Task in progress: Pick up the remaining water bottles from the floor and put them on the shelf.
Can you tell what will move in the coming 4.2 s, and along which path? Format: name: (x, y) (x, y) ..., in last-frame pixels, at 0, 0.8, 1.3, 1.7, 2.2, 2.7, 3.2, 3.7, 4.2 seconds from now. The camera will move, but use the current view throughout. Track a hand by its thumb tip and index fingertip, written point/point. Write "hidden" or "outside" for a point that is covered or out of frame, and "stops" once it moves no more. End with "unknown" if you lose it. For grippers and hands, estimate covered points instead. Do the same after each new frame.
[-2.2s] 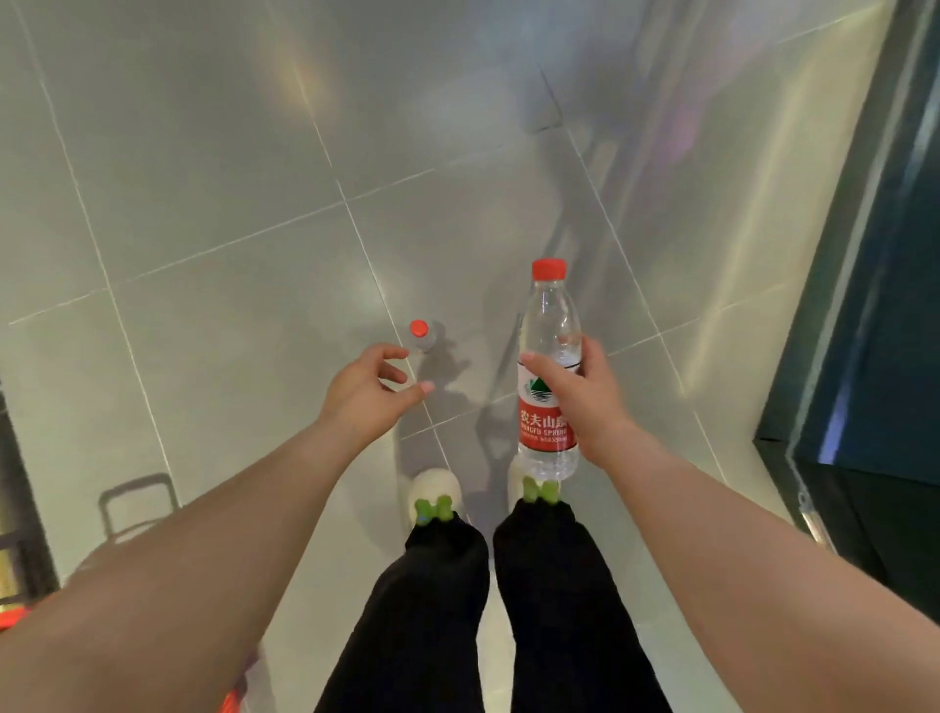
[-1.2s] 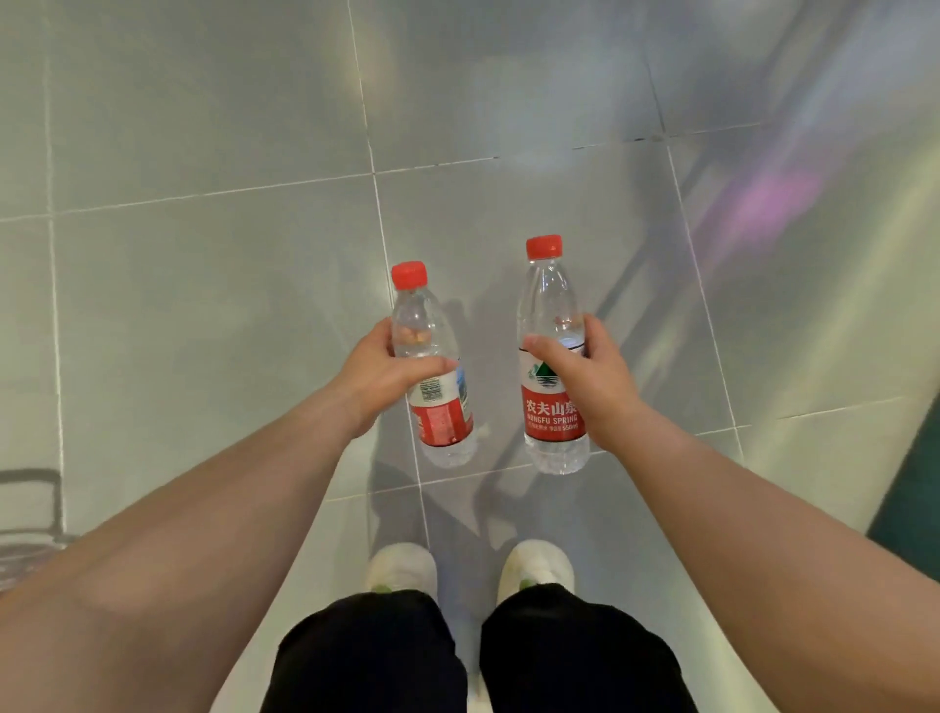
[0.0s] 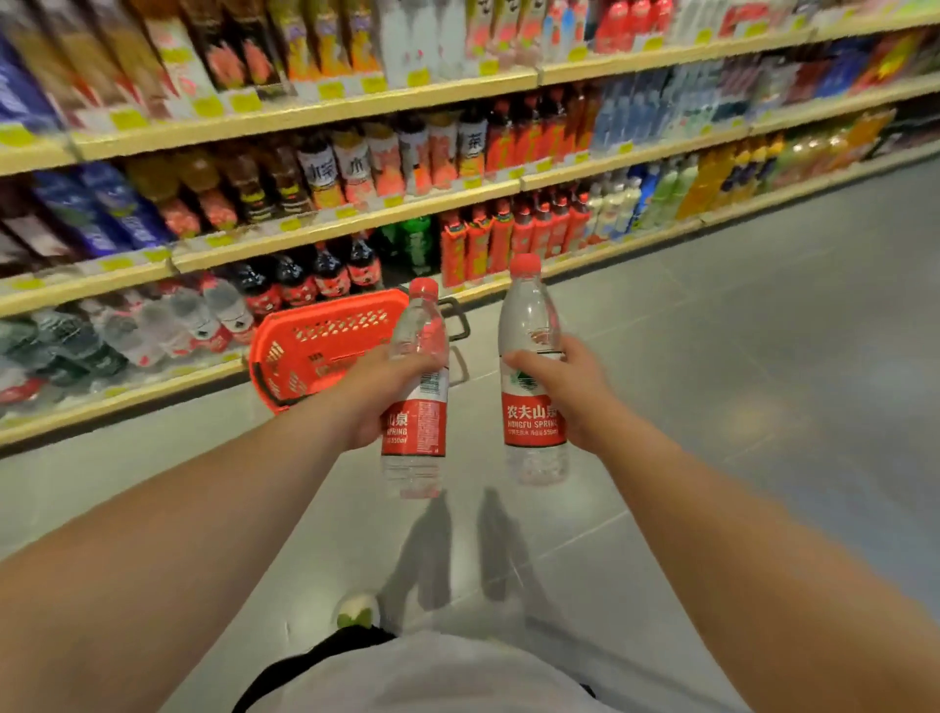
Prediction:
clear water bottle with red cap and label: (533, 372) outside outside outside hidden outside outside hidden hidden
clear water bottle with red cap and label: (417, 391) outside outside outside outside outside outside outside outside
left hand: (452, 366)/(446, 365) outside outside outside outside outside outside outside outside
right hand: (506, 360)/(523, 343) outside outside outside outside outside outside outside outside

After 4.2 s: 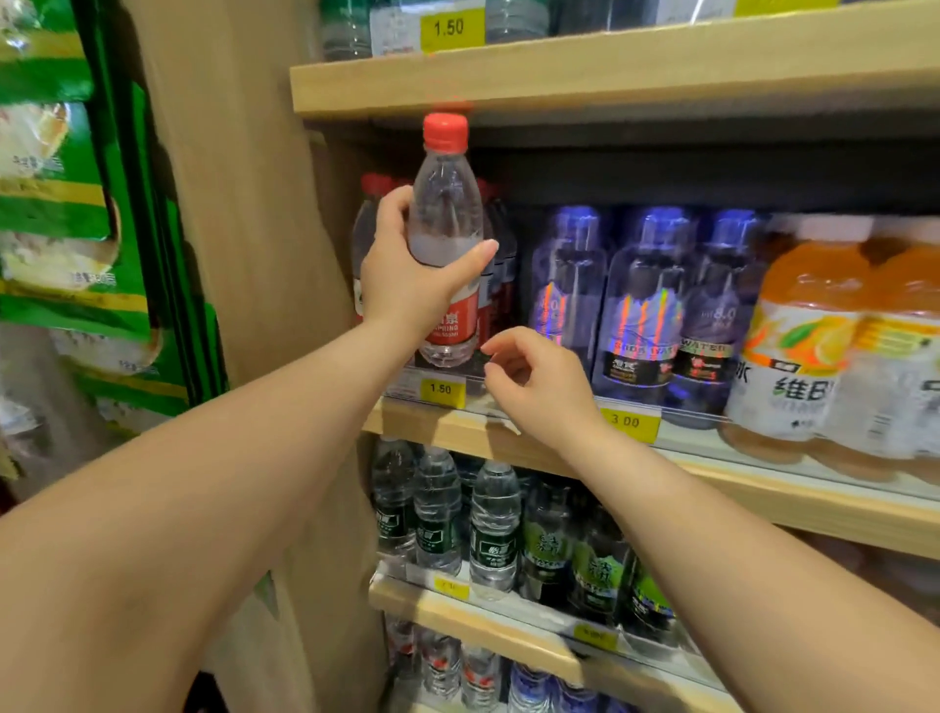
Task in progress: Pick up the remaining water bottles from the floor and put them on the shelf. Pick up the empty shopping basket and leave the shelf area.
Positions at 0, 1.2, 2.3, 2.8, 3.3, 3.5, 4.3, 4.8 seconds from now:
clear water bottle with red cap and label: (446, 245) (442, 279) hidden hidden hidden hidden hidden hidden
left hand: (491, 242)/(429, 201) (459, 332)/(417, 269) unknown

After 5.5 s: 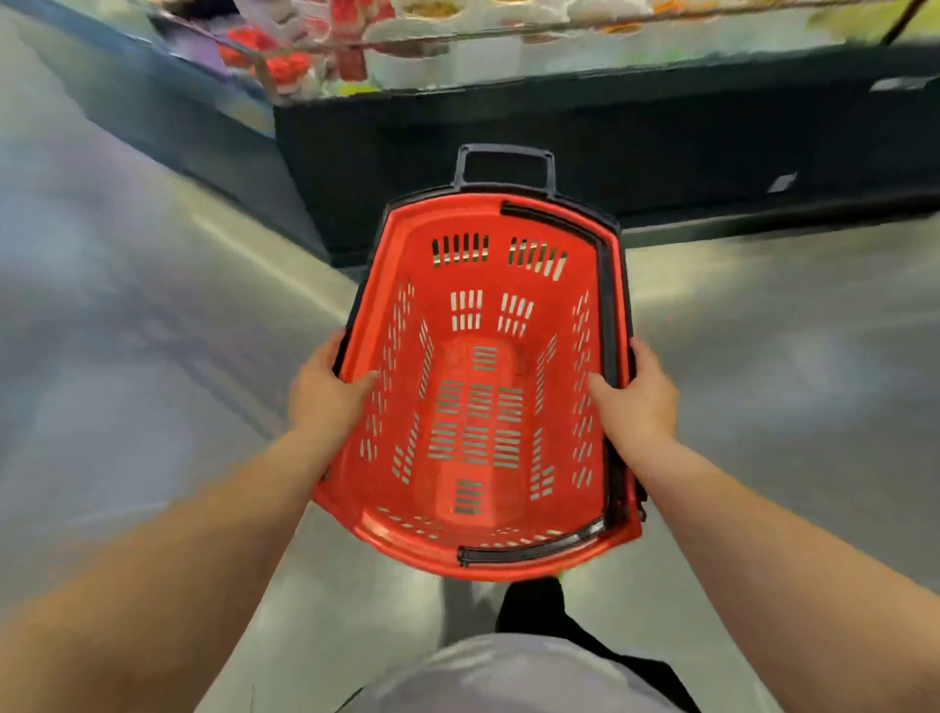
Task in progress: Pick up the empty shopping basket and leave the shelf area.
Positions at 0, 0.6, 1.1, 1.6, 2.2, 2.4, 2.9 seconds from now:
red shopping basket with black handles: (482, 385) (678, 237) (808, 184) outside outside outside outside
left hand: (381, 373)/(352, 332) (637, 160)/(620, 126) (799, 82)/(797, 54) outside outside outside outside
right hand: (592, 369)/(618, 336) (808, 204)/(850, 194) (938, 148)/outside outside outside outside outside

